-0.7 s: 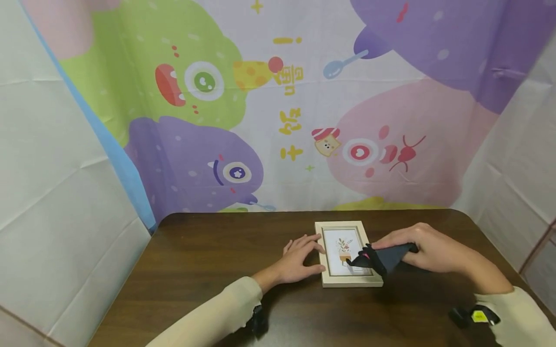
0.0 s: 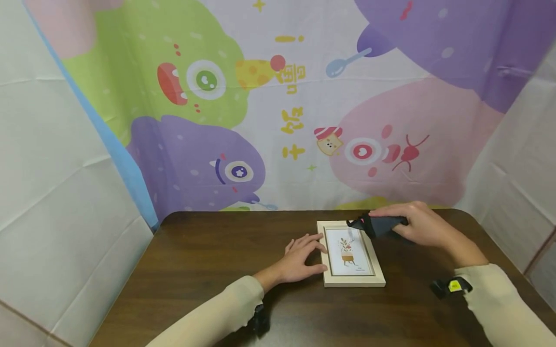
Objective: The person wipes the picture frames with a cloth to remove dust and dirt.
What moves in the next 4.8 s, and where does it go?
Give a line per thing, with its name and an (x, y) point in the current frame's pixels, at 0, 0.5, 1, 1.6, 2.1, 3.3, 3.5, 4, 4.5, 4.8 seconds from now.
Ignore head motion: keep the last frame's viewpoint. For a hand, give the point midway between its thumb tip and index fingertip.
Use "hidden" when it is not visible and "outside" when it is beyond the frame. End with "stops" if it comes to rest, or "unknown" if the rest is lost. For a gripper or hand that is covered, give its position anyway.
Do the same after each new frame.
dark gray and pink cloth: (378, 226) (366, 221) (362, 231) (363, 233) (365, 238) (380, 277) (381, 275) (373, 262) (366, 242) (362, 232)
right hand: (373, 218) (363, 217) (358, 228) (357, 234) (360, 240) (374, 280) (374, 278) (367, 263) (360, 244) (356, 233)

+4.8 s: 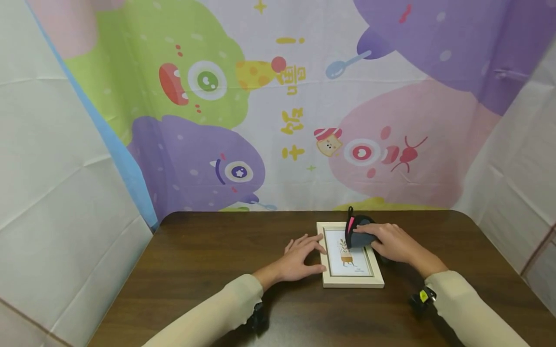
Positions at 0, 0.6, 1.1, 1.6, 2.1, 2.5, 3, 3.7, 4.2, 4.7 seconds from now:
dark gray and pink cloth: (361, 232) (359, 228) (362, 234) (366, 235) (372, 236) (374, 246) (380, 266) (376, 261) (364, 234) (362, 227)
right hand: (355, 233) (353, 229) (357, 236) (360, 236) (369, 235) (368, 248) (373, 270) (368, 265) (360, 236) (356, 227)

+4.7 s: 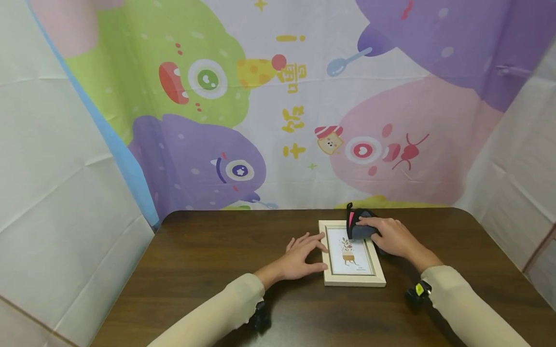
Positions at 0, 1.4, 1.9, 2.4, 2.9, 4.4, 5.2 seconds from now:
dark gray and pink cloth: (363, 226) (386, 244) (388, 261) (386, 270) (389, 269) (376, 228) (379, 240)
right hand: (357, 225) (384, 239) (385, 253) (382, 265) (378, 264) (364, 217) (366, 231)

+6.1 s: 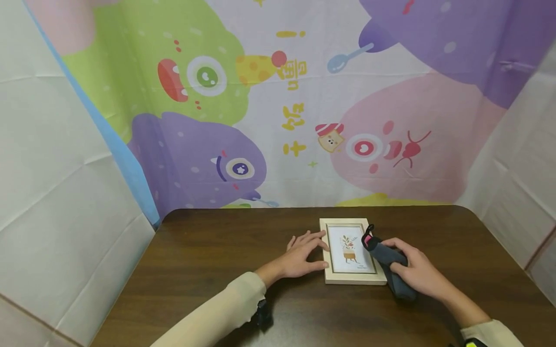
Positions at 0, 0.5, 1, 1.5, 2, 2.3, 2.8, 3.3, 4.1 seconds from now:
dark gray and pink cloth: (390, 263) (387, 251) (380, 229) (377, 221) (382, 235) (387, 245) (393, 249) (392, 266) (375, 275)
right hand: (375, 251) (375, 238) (370, 219) (369, 212) (371, 224) (375, 232) (380, 237) (383, 263) (369, 278)

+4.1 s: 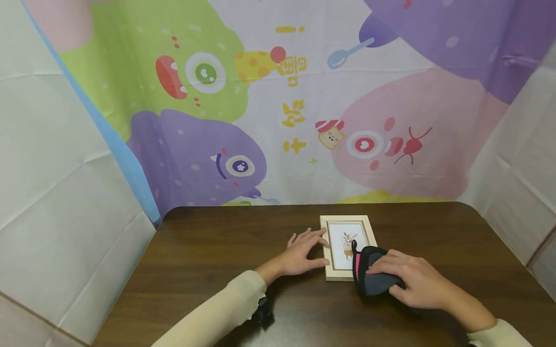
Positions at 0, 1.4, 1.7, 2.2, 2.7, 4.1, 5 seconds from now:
dark gray and pink cloth: (375, 273) (353, 276) (364, 276) (379, 276) (361, 275) (372, 271) (381, 288)
right hand: (369, 275) (347, 278) (359, 277) (373, 277) (354, 277) (367, 269) (363, 275)

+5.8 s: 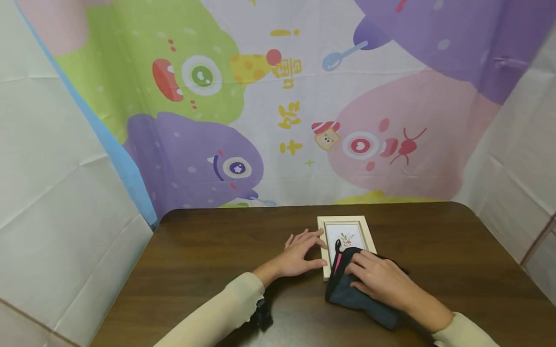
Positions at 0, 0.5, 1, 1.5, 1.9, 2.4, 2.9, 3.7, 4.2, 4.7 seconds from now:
dark gray and pink cloth: (361, 287) (353, 288) (359, 289) (368, 290) (373, 291) (363, 292) (358, 293) (395, 297) (400, 282) (414, 254)
right hand: (342, 273) (335, 274) (346, 274) (363, 274) (364, 272) (348, 277) (344, 278) (379, 277) (389, 264) (406, 238)

